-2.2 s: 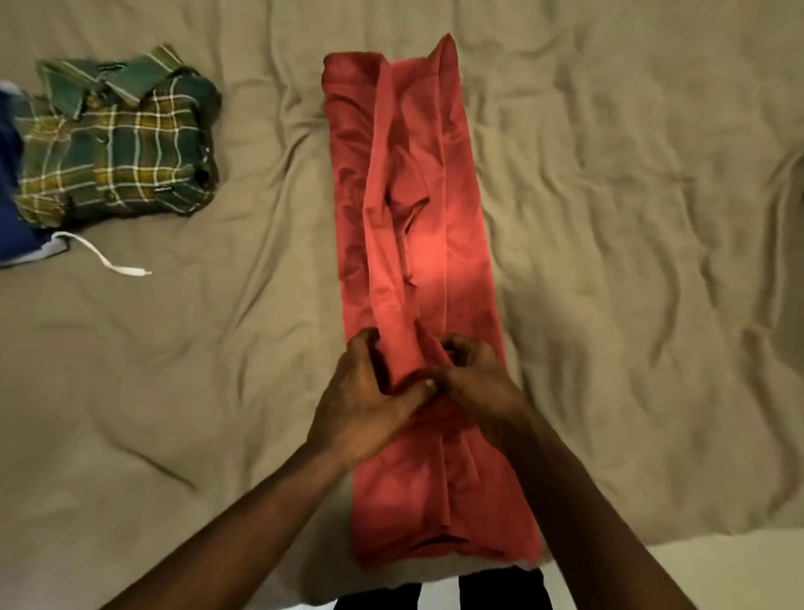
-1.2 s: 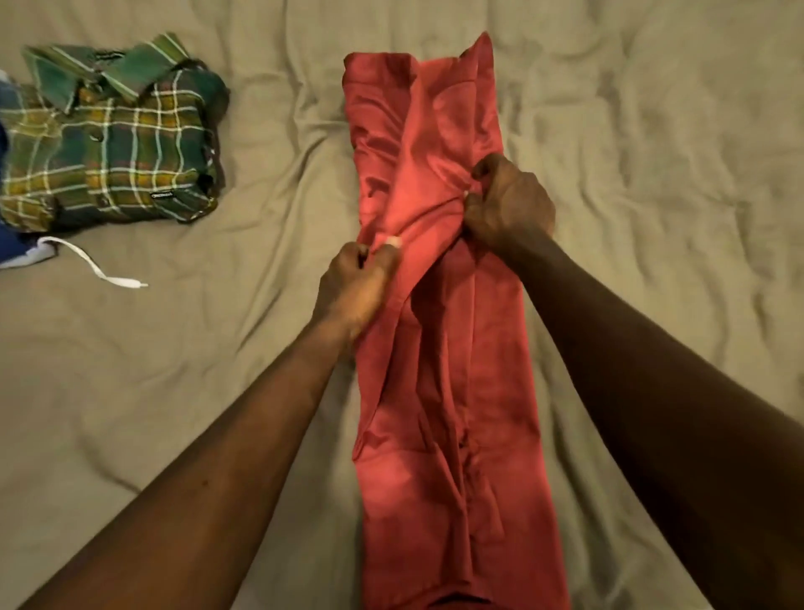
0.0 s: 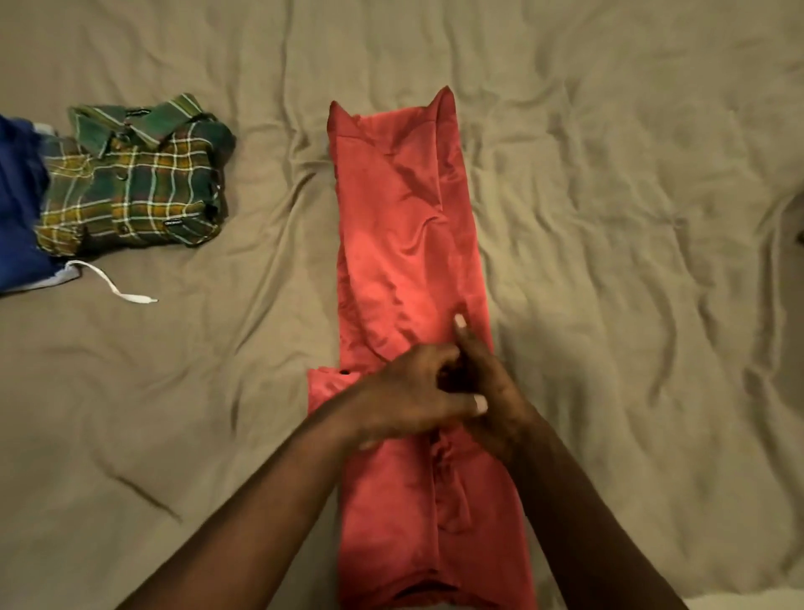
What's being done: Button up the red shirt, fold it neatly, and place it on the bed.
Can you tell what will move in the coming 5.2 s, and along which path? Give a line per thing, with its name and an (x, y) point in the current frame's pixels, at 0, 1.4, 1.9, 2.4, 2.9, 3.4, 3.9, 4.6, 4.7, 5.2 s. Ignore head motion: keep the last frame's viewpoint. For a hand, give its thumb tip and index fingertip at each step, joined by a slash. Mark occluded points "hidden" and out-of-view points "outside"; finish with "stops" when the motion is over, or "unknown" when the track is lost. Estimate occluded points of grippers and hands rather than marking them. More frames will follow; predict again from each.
red button-up shirt: (415, 333) (414, 334) (406, 333) (416, 325) (414, 366) (416, 382) (401, 273) (402, 270) (403, 276) (409, 379)
left hand: (482, 408)/(481, 386) (398, 405)/(383, 429) (401, 340)/(368, 286) (422, 330)/(390, 276) (394, 491)/(342, 477) (396, 539)/(385, 531) (348, 285)/(348, 294) (364, 358)/(343, 376) (364, 361)/(346, 382) (337, 450)/(342, 433)
right hand: (455, 328)/(414, 348) (463, 341)/(457, 373) (432, 336)/(450, 288) (413, 391)/(449, 326) (465, 499)/(509, 472) (451, 543)/(469, 497) (472, 279)/(462, 291) (472, 348)/(479, 358) (473, 358)/(479, 374) (505, 440)/(510, 406)

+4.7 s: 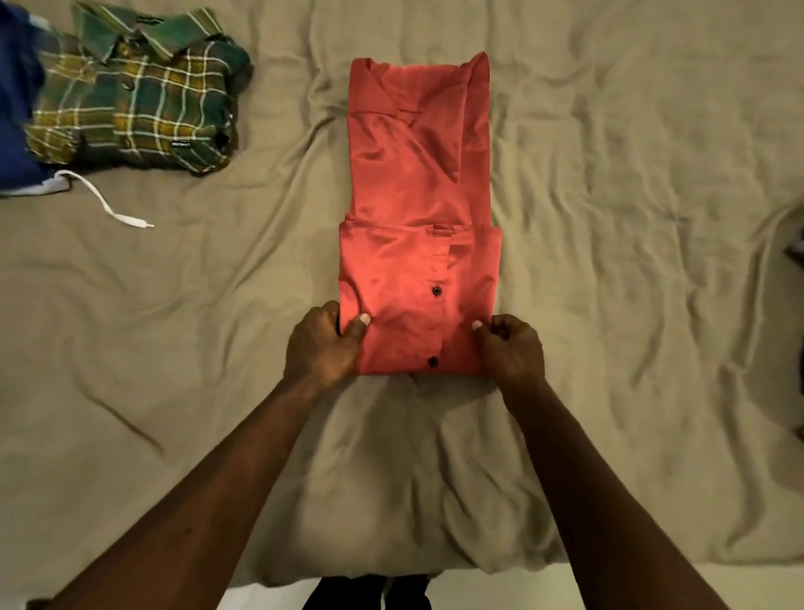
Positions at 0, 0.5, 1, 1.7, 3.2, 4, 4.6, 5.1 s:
red button-up shirt: (420, 229) (436, 349) (418, 146) (454, 79) outside hidden hidden hidden
left hand: (366, 312)/(345, 332) (336, 390)/(344, 373) (366, 106)/(349, 124) (447, 166)/(415, 154) (30, 26)/(27, 9) (387, 285)/(375, 240) (713, 317)/(701, 267) (761, 324)/(698, 283)
right hand: (473, 324)/(477, 339) (502, 396)/(511, 365) (500, 141)/(492, 162) (447, 215)/(453, 196) (164, 35)/(180, 7) (458, 313)/(467, 280) outside outside

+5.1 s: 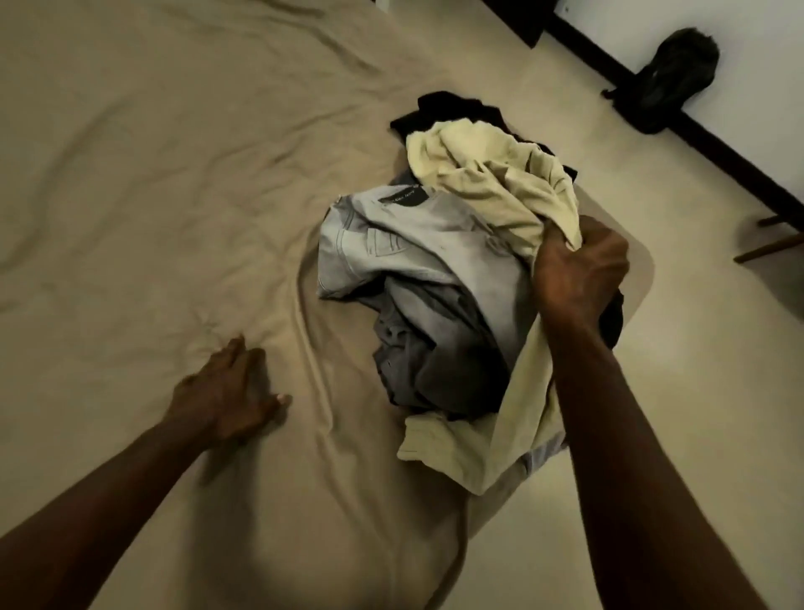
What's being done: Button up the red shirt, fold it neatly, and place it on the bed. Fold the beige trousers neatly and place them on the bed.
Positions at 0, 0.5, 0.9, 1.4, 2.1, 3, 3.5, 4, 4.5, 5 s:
beige cargo trousers: (521, 201) (179, 134) hidden hidden hidden hidden hidden hidden hidden hidden

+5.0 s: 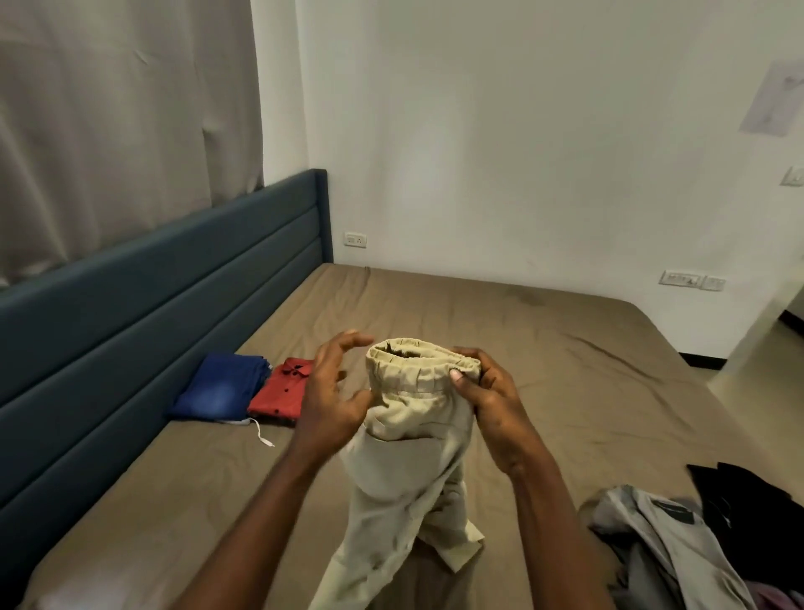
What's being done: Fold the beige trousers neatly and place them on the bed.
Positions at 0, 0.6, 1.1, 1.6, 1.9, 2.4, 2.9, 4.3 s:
beige cargo trousers: (402, 484) (403, 236) (333, 235) (335, 342) (374, 380) (377, 444) outside (398, 486)
left hand: (376, 390)/(377, 343) outside outside (240, 248)/(324, 321) (303, 276)/(299, 269) (291, 304)/(279, 286) unknown
right hand: (448, 376)/(444, 360) outside outside outside/(397, 3) (375, 51)/(455, 108) outside/(658, 111) outside/(737, 50) (397, 390)/(403, 383)

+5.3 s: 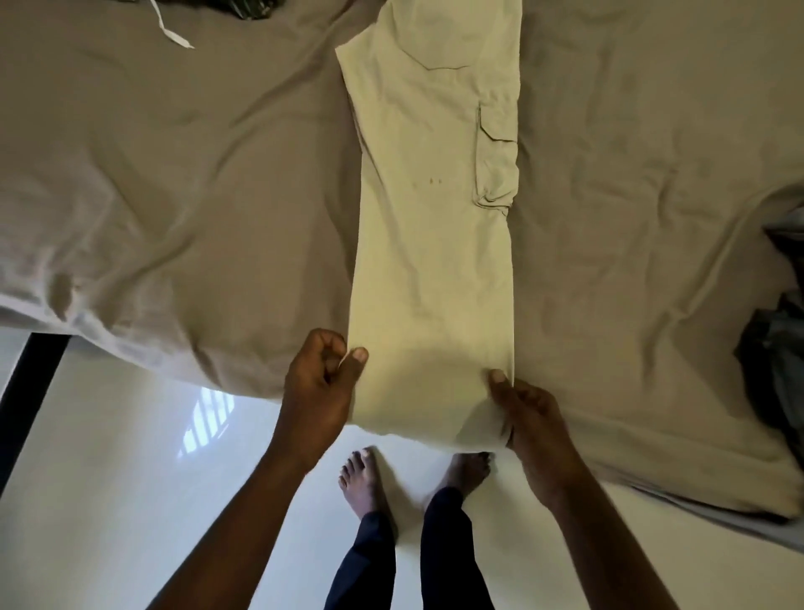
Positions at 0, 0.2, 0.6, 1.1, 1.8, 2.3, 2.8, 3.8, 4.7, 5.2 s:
beige cargo trousers: (433, 226) (432, 236) (437, 239) (437, 228) (435, 139) (437, 143) (452, 32) (387, 26) outside outside
left hand: (362, 351)/(349, 359) (388, 412)/(375, 403) (396, 468)/(389, 429) (375, 421)/(352, 342) (398, 166)/(383, 183) (421, 155)/(410, 167) outside outside outside outside
right hand: (490, 375)/(471, 392) (464, 402)/(460, 408) (465, 445)/(465, 435) (499, 419)/(520, 349) (487, 163)/(510, 171) (460, 142)/(483, 160) outside outside outside outside

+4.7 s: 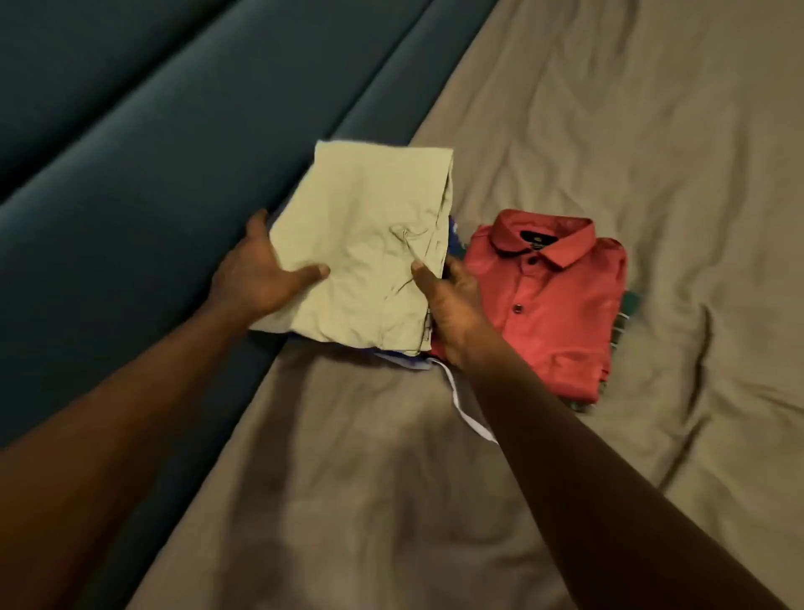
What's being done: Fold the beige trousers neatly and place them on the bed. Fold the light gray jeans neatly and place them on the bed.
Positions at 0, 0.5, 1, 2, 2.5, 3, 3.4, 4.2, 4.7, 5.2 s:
beige cargo trousers: (367, 249) (340, 256) hidden hidden hidden (335, 409) stops
left hand: (326, 269)/(266, 217) (376, 278)/(345, 233) outside unknown
right hand: (406, 269)/(412, 256) (395, 302)/(421, 284) outside unknown

